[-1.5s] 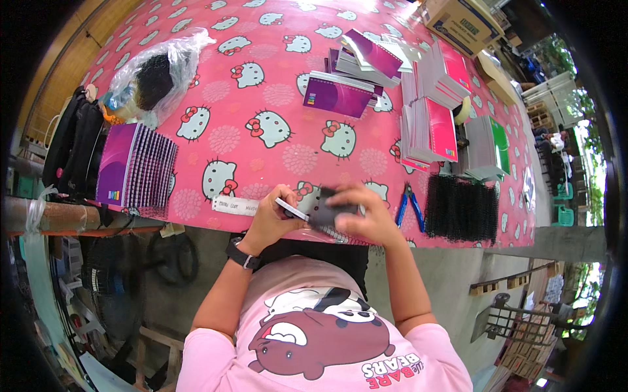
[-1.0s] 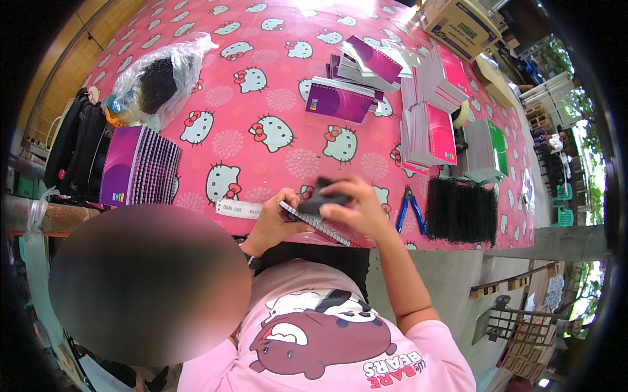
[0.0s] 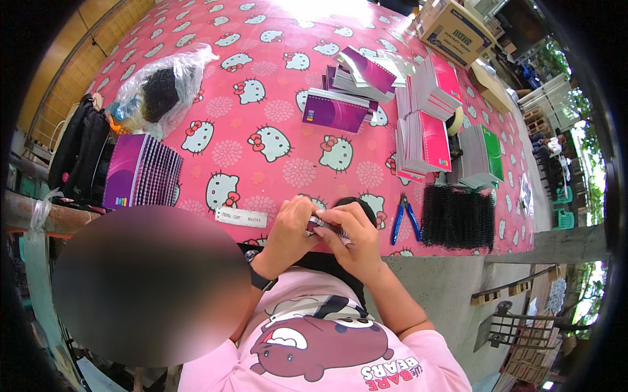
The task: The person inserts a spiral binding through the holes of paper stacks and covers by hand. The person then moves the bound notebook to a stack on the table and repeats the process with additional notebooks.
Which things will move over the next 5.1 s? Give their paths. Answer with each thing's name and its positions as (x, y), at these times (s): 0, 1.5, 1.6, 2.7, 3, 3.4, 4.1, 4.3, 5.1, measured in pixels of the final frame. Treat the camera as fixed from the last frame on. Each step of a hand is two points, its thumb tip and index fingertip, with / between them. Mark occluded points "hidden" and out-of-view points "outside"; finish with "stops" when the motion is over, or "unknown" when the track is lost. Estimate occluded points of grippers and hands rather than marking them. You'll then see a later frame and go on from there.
black rubber pad: (357, 206) (357, 206) (352, 212) (359, 189) stops
purple notebook: (324, 226) (131, 165) stops
purple notebook: (335, 113) (335, 113) (335, 113) (345, 118) (364, 127) (321, 171) (317, 214) stops
left hand: (322, 230)/(315, 214) (155, 135)/(145, 124) (150, 134)/(136, 108) (145, 191)/(120, 142) (141, 162)/(96, 131) (287, 185)/(271, 156) (314, 220)/(324, 211) (314, 221)/(325, 212) (320, 219)/(325, 211)
right hand: (317, 233)/(323, 214) (352, 214)/(361, 190) (361, 209)/(365, 194) (361, 118)/(374, 120) (378, 129)/(388, 127) (350, 170)/(357, 163) (361, 198)/(361, 196) (440, 203)/(449, 199) (423, 220)/(430, 215)

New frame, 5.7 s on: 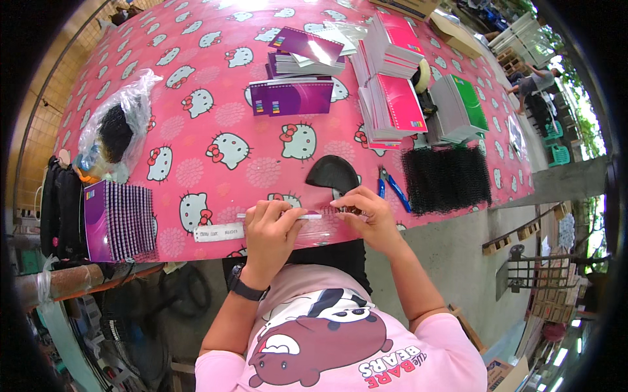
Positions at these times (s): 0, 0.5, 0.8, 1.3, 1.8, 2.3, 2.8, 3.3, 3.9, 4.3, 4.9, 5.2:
black rubber pad: (333, 173) (333, 173) (333, 173) (318, 184) (342, 214) (326, 220) (313, 210) (310, 204) (300, 190) (299, 177) (303, 169) (303, 169)
purple notebook: (283, 215) (282, 217) (275, 217) (277, 212) (281, 217) (281, 213) (269, 210) (288, 218) (291, 217) (292, 216) (291, 217) (283, 220)
black spiral coil: (343, 209) (334, 214) (339, 225) (331, 236) (336, 234) (315, 226) (294, 216) (320, 226) (314, 223) (299, 216) (291, 215) (283, 219)
left hand: (300, 222)/(302, 212) (303, 223)/(303, 210) (316, 228)/(313, 214) (317, 234)/(317, 220) (299, 229)/(294, 219) (299, 225)/(292, 201) (282, 214)/(245, 176) (289, 223)/(268, 212) (291, 223)/(271, 209) (290, 223)/(273, 209) (292, 221)/(280, 213) (291, 221)/(281, 216)
right hand: (345, 215)/(337, 203) (335, 222)/(325, 207) (336, 203)/(327, 186) (323, 211)/(311, 176) (360, 223)/(329, 213) (340, 231)/(318, 217) (328, 222)/(305, 208) (320, 219)/(305, 205) (310, 209)/(298, 193) (301, 194)/(301, 168) (284, 226)/(287, 210) (282, 229)/(281, 212)

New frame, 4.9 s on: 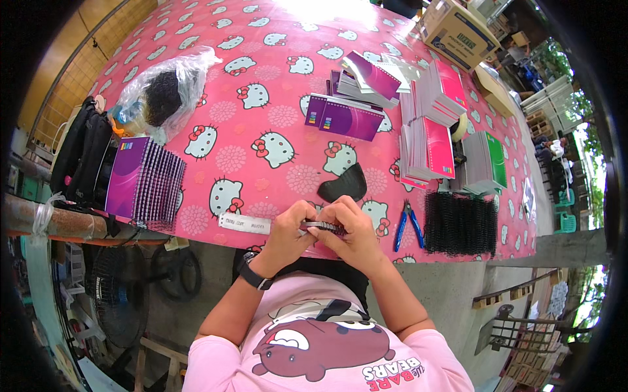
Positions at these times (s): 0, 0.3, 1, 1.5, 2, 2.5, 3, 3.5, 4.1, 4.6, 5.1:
purple notebook: (323, 226) (315, 227) (111, 174) (126, 175) stops
purple notebook: (350, 122) (350, 122) (350, 122) (350, 122) (350, 122) (350, 123) (310, 199) (312, 215) (306, 223) stops
black spiral coil: (323, 224) (315, 226) (93, 163) hidden hidden hidden hidden hidden hidden hidden hidden
black spiral coil: hidden hidden hidden hidden hidden hidden hidden hidden (447, 215) (372, 223) (357, 231)
left hand: (320, 230)/(312, 220) (319, 230)/(312, 223) (94, 195)/(83, 189) (112, 189)/(100, 193) (141, 197)/(130, 187) (207, 192)/(199, 179) (286, 200)/(275, 178) (312, 219)/(318, 209) (315, 230)/(321, 225) (318, 234)/(322, 227) (321, 236)/(324, 229)
right hand: (315, 232)/(322, 218) (313, 234)/(317, 219) (357, 202)/(371, 175) (347, 204)/(358, 180) (357, 194)/(367, 176) (371, 126)/(379, 124) (347, 203)/(355, 195) (325, 225)/(325, 212) (443, 217)/(449, 212) (384, 233)/(382, 214) (349, 238)/(345, 228)

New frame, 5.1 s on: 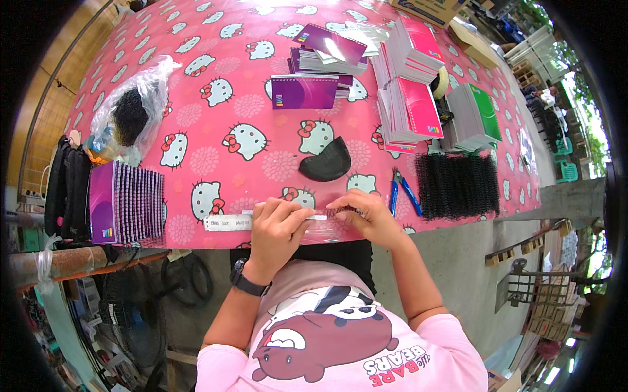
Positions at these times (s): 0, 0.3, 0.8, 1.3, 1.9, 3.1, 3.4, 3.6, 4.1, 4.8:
black rubber pad: (326, 161) (326, 161) (326, 161) (325, 171) (331, 197) (303, 192) (326, 169) stops
purple notebook: (286, 216) (285, 217) (282, 217) (279, 218) (284, 217) (283, 221) (286, 221) (290, 213) (294, 212) (272, 223)
black spiral coil: (345, 210) (338, 215) (350, 227) (346, 232) (322, 231) (304, 227) (304, 224) (301, 210) (299, 208) (280, 217)
left hand: (308, 221)/(309, 214) (308, 222)/(309, 214) (324, 227)/(320, 216) (324, 237)/(316, 220) (302, 232)/(300, 209) (290, 227)/(272, 212) (294, 227)/(275, 211) (303, 218)/(288, 204) (304, 217)/(291, 208) (290, 216)/(277, 208)
right hand: (338, 218)/(331, 208) (337, 221)/(327, 211) (335, 193)/(337, 163) (325, 193)/(327, 165) (331, 225)/(326, 204) (304, 219)/(298, 199) (319, 187)/(327, 159) (306, 216)/(308, 187) (302, 220)/(300, 201) (288, 228)/(290, 197)

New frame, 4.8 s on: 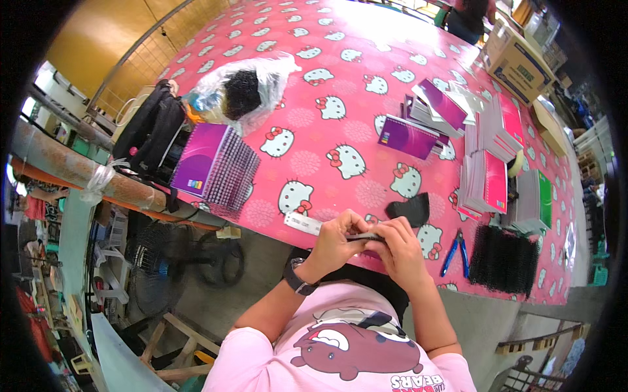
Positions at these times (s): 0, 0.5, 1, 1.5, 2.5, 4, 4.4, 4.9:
purple notebook: (363, 237) (194, 160) (214, 138) (203, 150) stops
purple notebook: (407, 138) (407, 138) (407, 138) (416, 136) (377, 224) (365, 235) (363, 234) (368, 237)
left hand: (370, 238)/(362, 228) (198, 101)/(190, 113) (247, 166)/(212, 113) (239, 171)/(203, 127) (351, 225)/(349, 209) (399, 237)/(396, 234) (399, 239)/(394, 236) (398, 243)/(395, 238)
right hand: (369, 247)/(380, 222) (405, 238)/(409, 222) (404, 222)/(416, 200) (428, 148)/(438, 145) (387, 234)/(392, 227) (470, 228)/(474, 210) (418, 244)/(415, 230) (419, 251)/(418, 237)

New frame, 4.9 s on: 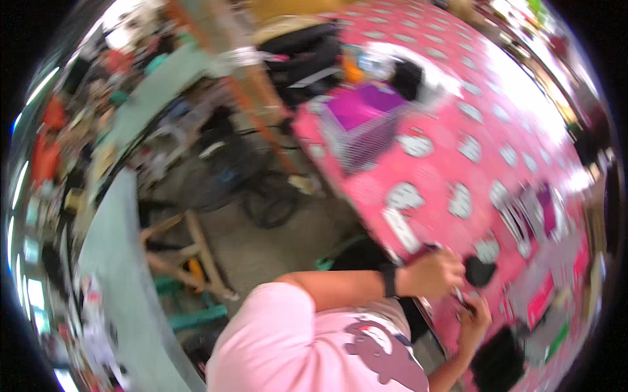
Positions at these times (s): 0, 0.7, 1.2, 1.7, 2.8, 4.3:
black rubber pad: (479, 271) (479, 271) (471, 266) (475, 308) (456, 290) (481, 267)
purple notebook: (446, 272) (439, 273) (438, 266) (438, 270) (431, 268) (444, 276)
black spiral coil: (465, 306) (452, 304) (453, 313) (446, 321) (437, 310) (447, 276)
left hand: (450, 291)/(451, 285) (439, 294)/(451, 287) (441, 301)/(451, 293) (434, 292)/(441, 282) (426, 280)/(433, 257) (445, 282)/(447, 271)
right hand: (457, 308)/(465, 296) (448, 307)/(464, 285) (455, 276)/(485, 261) (475, 324)/(464, 299) (458, 298)/(455, 283) (447, 280)/(459, 275)

